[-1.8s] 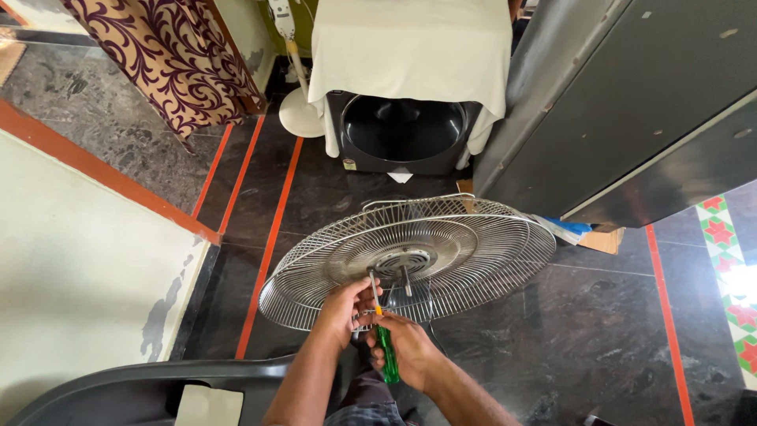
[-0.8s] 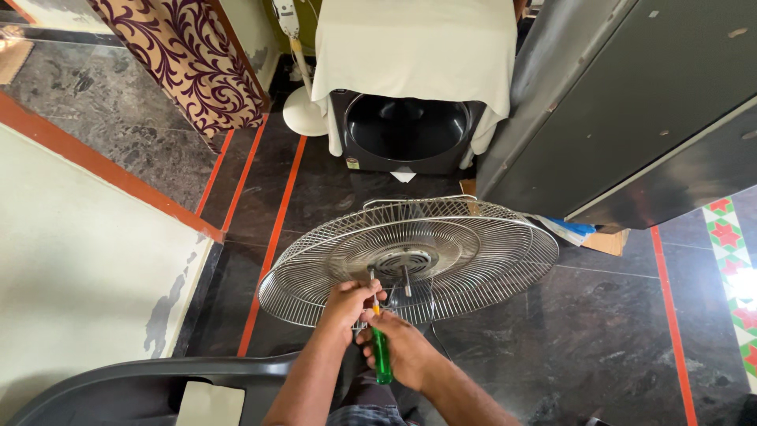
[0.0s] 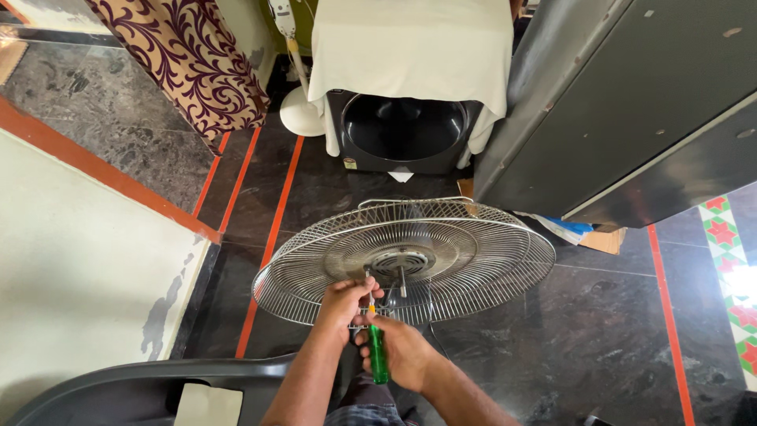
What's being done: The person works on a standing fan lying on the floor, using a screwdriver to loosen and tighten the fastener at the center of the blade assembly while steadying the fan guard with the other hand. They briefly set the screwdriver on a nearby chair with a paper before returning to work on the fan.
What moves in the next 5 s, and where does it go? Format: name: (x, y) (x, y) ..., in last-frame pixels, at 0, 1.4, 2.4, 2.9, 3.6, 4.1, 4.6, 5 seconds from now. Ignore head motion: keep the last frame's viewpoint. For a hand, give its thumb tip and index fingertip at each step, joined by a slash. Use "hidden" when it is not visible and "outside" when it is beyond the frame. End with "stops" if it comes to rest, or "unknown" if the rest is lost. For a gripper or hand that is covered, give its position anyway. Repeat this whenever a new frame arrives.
green-handled screwdriver: (374, 330) (385, 354) (375, 389) outside outside outside outside outside
small screw: (367, 271) hidden hidden hidden hidden hidden hidden outside
left hand: (373, 278)/(377, 285) (357, 281)/(364, 285) (328, 341)/(334, 339) (264, 395)/(270, 388) outside outside outside outside
right hand: (371, 320)/(359, 326) (375, 354)/(365, 344) (362, 386)/(352, 377) outside/(283, 425) outside outside outside outside

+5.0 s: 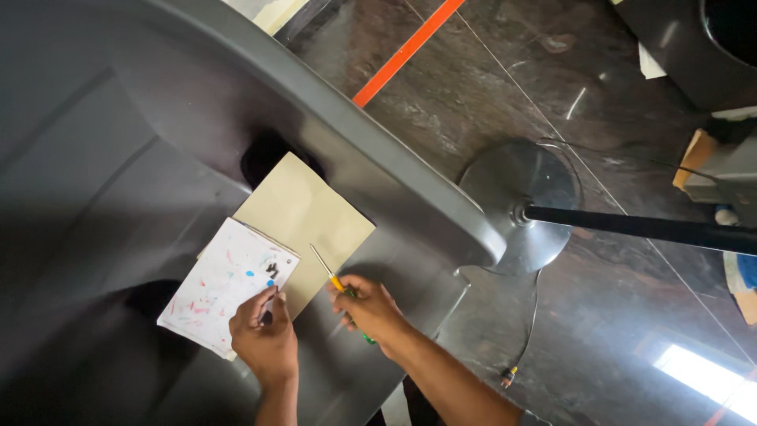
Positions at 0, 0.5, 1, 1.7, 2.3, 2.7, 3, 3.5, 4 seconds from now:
green-handled screwdriver: (343, 292) (335, 290) (323, 298) (329, 296) (403, 324) (545, 400) outside outside outside
small screw: (276, 288) (266, 278) (264, 271) (260, 269) hidden hidden hidden hidden hidden
left hand: (280, 295)/(274, 289) (270, 287)/(263, 278) (266, 281)/(259, 271) (260, 322)/(252, 307) (304, 330)/(296, 302) (454, 325)/(461, 289) (680, 388)/(691, 344) outside outside
right hand: (335, 297)/(328, 292) (329, 296)/(322, 294) (318, 303)/(311, 301) (322, 310)/(319, 302) (399, 367)/(387, 330) outside/(515, 377) outside/(647, 410) outside outside

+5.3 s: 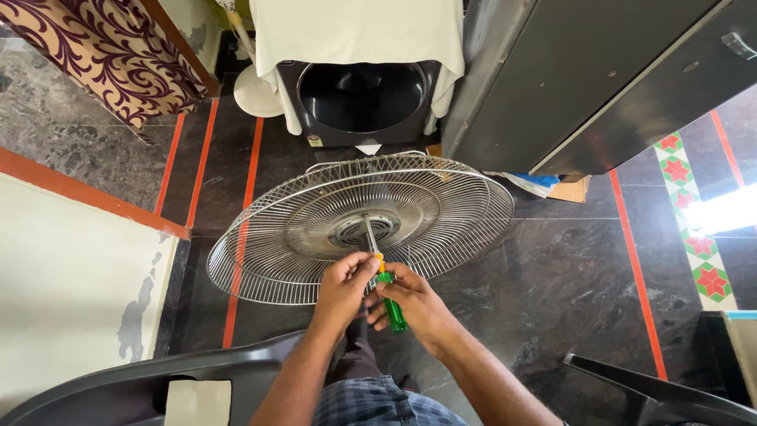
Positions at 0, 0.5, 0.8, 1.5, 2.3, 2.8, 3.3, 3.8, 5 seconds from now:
left hand: (372, 263)/(379, 260) (366, 256)/(367, 253) (368, 255)/(367, 247) (329, 243)/(332, 230) (292, 192)/(300, 165) (288, 193)/(299, 166) (277, 188)/(297, 154) (283, 215)/(327, 187) (256, 234)/(312, 220)
right hand: (382, 284)/(372, 276) (384, 283)/(373, 277) (385, 281)/(374, 274) (384, 276)/(374, 267) (377, 268)/(366, 263) (375, 272)/(368, 282) (375, 276)/(382, 285) stops

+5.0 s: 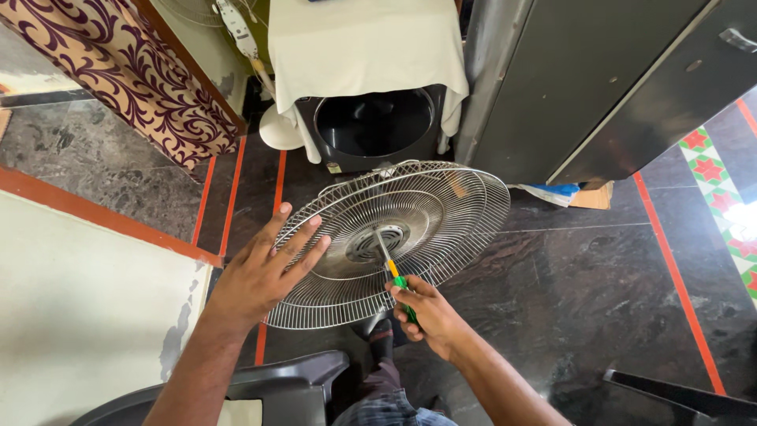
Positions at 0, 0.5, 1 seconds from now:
left hand: (276, 251)/(325, 235) (281, 257)/(326, 239) (296, 257)/(329, 239)

